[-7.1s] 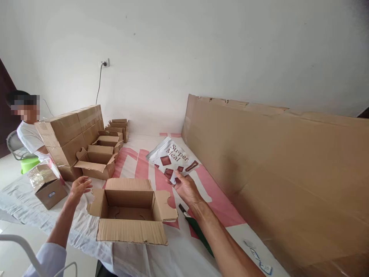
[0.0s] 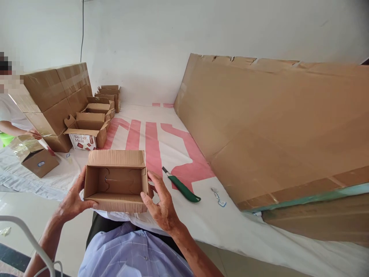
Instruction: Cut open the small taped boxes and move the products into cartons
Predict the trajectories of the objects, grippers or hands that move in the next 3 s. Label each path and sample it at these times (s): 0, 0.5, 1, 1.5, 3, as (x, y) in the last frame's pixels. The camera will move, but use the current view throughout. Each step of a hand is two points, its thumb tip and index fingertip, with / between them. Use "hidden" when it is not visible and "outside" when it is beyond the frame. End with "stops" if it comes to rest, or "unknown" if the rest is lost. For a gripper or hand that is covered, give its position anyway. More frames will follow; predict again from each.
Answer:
empty open cardboard box: (116, 182) (115, 185) (119, 184) (119, 186) (134, 183)
left hand: (98, 203)/(87, 163) (93, 204)/(85, 163) (96, 206)/(87, 163) (94, 186)/(85, 165) (105, 187)/(102, 167)
right hand: (143, 192)/(145, 172) (137, 201)/(141, 175) (145, 195)/(148, 173) (146, 189)/(147, 172) (120, 187)/(116, 189)

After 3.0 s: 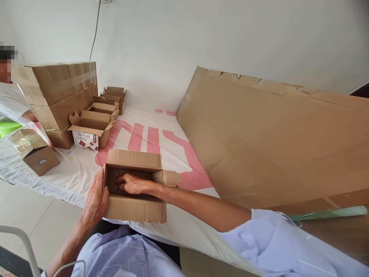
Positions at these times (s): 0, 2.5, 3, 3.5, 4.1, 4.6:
empty open cardboard box: (134, 185) (83, 149) (86, 148) (83, 145) (80, 142) (78, 142)
green utility knife: (182, 195) (182, 195) (182, 195) (182, 195) (182, 195) (172, 180)
left hand: (106, 187)/(105, 166) (81, 160)/(67, 153) (89, 162)/(70, 154) unknown
right hand: (121, 188)/(116, 190) (119, 179)/(116, 169) (141, 183)/(137, 179) (141, 181)/(138, 181) (141, 179)/(137, 180) (165, 180)/(163, 177)

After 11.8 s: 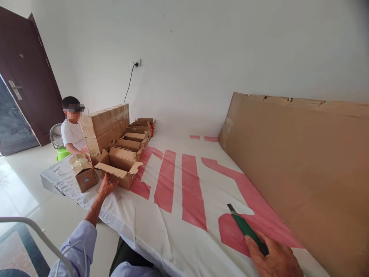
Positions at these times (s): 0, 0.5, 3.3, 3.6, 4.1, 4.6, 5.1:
small taped cardboard box: (84, 172) (85, 172) (124, 214) (143, 216) (161, 209) (163, 206) (165, 205)
left hand: (117, 180)/(114, 174) (83, 174)/(75, 168) (108, 199)/(104, 193) (125, 201)/(121, 192) (135, 198)/(139, 194) (140, 190)/(142, 188) (144, 191)/(147, 186)

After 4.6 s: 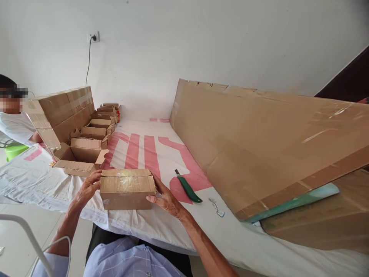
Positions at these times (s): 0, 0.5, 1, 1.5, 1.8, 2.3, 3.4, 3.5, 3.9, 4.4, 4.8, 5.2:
green utility knife: (188, 189) (188, 189) (186, 186) (165, 184) (143, 182) (138, 181) (169, 168) (174, 168) (185, 179) (177, 183) (185, 189) (185, 189)
left hand: (106, 179)/(108, 177) (109, 180)/(113, 174) (110, 181)/(112, 177) (108, 185)/(110, 178) (107, 187)/(111, 179) (108, 188)/(111, 180) (109, 184)/(112, 176) (109, 183)/(112, 174) (108, 181)/(110, 171) (108, 185)/(108, 171) (110, 198)/(108, 169) (113, 195)/(107, 163)
right hand: (146, 196)/(147, 170) (149, 193)/(148, 174) (185, 192)/(186, 188) unknown

